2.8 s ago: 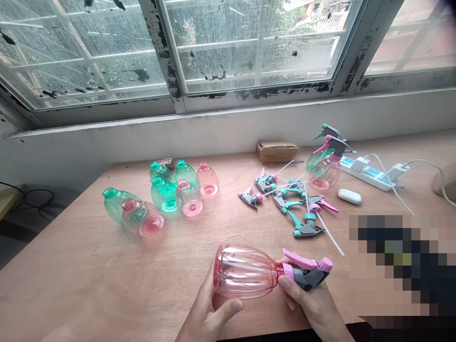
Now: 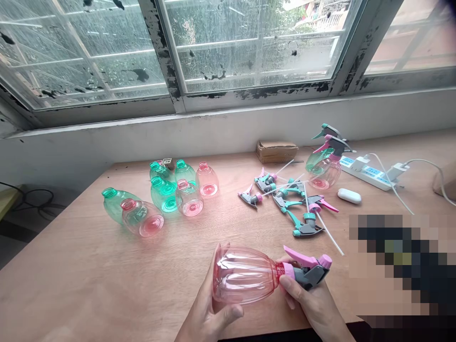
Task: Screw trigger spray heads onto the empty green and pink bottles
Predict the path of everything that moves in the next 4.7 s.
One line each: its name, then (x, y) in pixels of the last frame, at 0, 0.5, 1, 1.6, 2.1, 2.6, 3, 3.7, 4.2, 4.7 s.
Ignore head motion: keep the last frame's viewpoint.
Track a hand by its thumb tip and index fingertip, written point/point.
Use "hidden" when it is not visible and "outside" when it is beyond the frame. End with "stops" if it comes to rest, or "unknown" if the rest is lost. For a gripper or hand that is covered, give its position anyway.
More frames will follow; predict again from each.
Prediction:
pink translucent bottle: (245, 276) (247, 267) (249, 264) (247, 262) (249, 260) (250, 268) (248, 271) stops
left hand: (238, 304)/(220, 247) (236, 289)/(225, 247) (231, 280)/(223, 243) (226, 278)/(222, 244) (226, 278)/(224, 247) (238, 292)/(222, 246) (238, 292)/(221, 245) (237, 300)/(220, 248) (239, 300)/(218, 246) (240, 304)/(217, 247)
right hand: (280, 273)/(278, 264) (280, 271)/(277, 263) (282, 268)/(279, 262) (280, 270)/(279, 261) (283, 266)/(283, 259) (285, 263)/(284, 260) (283, 268)/(284, 262) stops

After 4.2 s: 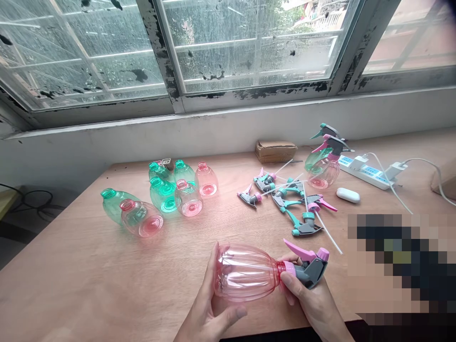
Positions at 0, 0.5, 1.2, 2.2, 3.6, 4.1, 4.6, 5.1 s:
pink translucent bottle: (246, 274) (247, 273) (246, 274) (245, 270) (245, 265) (245, 264) (244, 267) (244, 275)
pink and grey spray head: (308, 267) (308, 267) (311, 271) (309, 269) (306, 271) (306, 271) (309, 276) (312, 284)
left hand: (238, 300)/(217, 246) (239, 303)/(216, 246) (232, 296)/(220, 248) (237, 298)/(216, 246) (229, 285)/(221, 245) (231, 281)/(223, 245) (227, 284)/(220, 244) (227, 298)/(215, 246)
right hand: (280, 269)/(279, 266) (282, 270)/(279, 265) (281, 273)/(282, 266) (278, 278)/(280, 265) (276, 274)/(277, 264) (276, 274)/(277, 265) (274, 278)/(274, 271) (271, 282)/(270, 270)

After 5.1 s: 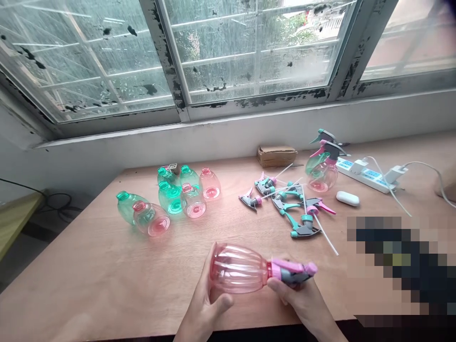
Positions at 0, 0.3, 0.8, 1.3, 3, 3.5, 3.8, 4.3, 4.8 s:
pink translucent bottle: (240, 269) (236, 275) (236, 282) (235, 299) (338, 176) (345, 174) stops
pink and grey spray head: (292, 272) (289, 271) (293, 284) (292, 276) (346, 149) (352, 148) stops
pink translucent bottle: (193, 202) (193, 202) (193, 202) (193, 202) (193, 202) (193, 202) (198, 216) (222, 259) (227, 259)
left hand: (226, 291)/(217, 245) (221, 290)/(217, 249) (223, 290)/(219, 243) (237, 294)/(224, 260) (239, 288)/(240, 260) (194, 198)/(192, 183) (201, 206)/(194, 193) (235, 272)/(208, 245) (238, 275)/(215, 243)
right hand: (266, 277)/(267, 268) (271, 274)/(269, 278) (267, 268)/(272, 274) (271, 258)/(282, 276) (353, 152)/(363, 153) (325, 282)/(322, 273) (326, 245)/(326, 235) (305, 205)/(312, 205) (306, 204)/(315, 201)

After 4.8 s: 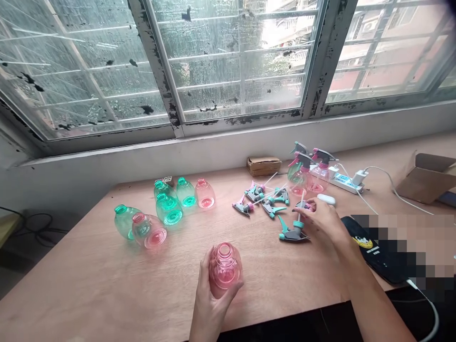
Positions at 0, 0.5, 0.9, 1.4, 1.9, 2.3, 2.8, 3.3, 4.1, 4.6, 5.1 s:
pink translucent bottle: (225, 266) (225, 265) (225, 265) (227, 270) (236, 274) (241, 275) (234, 271) stops
pink and grey spray head: (308, 206) (324, 194) (322, 192) (354, 201) (353, 223) (289, 259) (277, 267) (282, 274) (280, 276) (285, 276) (288, 275)
teal and grey spray head: (294, 234) (297, 233) (309, 230) (314, 241) stops
left hand: (237, 275)/(214, 249) (235, 276)/(203, 249) (236, 276)/(201, 249) (235, 278)/(214, 254) (237, 287)/(224, 257) (247, 298)/(230, 261) (228, 279)/(211, 247) (228, 280)/(211, 251) (230, 286)/(213, 248) (229, 285)/(218, 251) (232, 292)/(220, 252)
right hand: (293, 207)/(301, 205) (311, 194)/(323, 193) (307, 193)/(324, 185) (357, 208)/(354, 211) (341, 234)/(338, 232) (273, 269)/(274, 258) (256, 272)/(257, 267) (257, 283)/(258, 270) (259, 283)/(261, 275) (260, 282)/(262, 277) unknown

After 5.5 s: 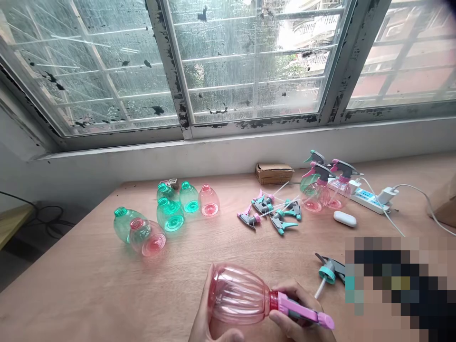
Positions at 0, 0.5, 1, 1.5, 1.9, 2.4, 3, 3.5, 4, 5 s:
pink and grey spray head: (302, 311) (302, 301) (302, 302) (303, 301) (306, 299) (304, 301) (307, 301) (306, 305) stops
left hand: (235, 326)/(219, 268) (241, 322)/(217, 268) (235, 317)/(218, 269) (238, 317)/(216, 269) (241, 325)/(219, 267) (239, 320)/(214, 266) (240, 318)/(218, 265) (241, 317)/(217, 264) (241, 317)/(221, 265) (243, 328)/(217, 264)
right hand: (268, 311)/(269, 302) (272, 300)/(273, 298) (272, 303)/(273, 299) (274, 306)/(274, 304) (275, 302)/(276, 300) (273, 305)/(276, 301) (274, 304)/(279, 299) (273, 306)/(277, 299) (273, 305)/(277, 296) (273, 308)/(278, 301)

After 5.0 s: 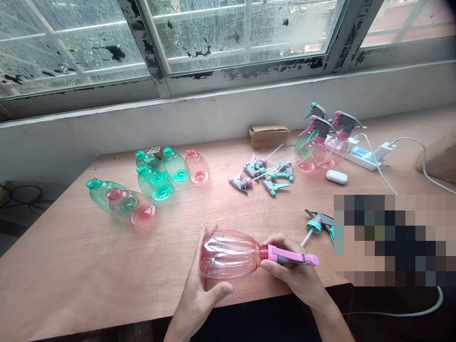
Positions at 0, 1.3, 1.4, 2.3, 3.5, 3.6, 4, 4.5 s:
left hand: (232, 278)/(206, 228) (234, 276)/(204, 228) (235, 280)/(206, 228) (234, 279)/(210, 230) (230, 268)/(212, 229) (233, 270)/(211, 228) (232, 268)/(215, 230) (232, 272)/(213, 229)

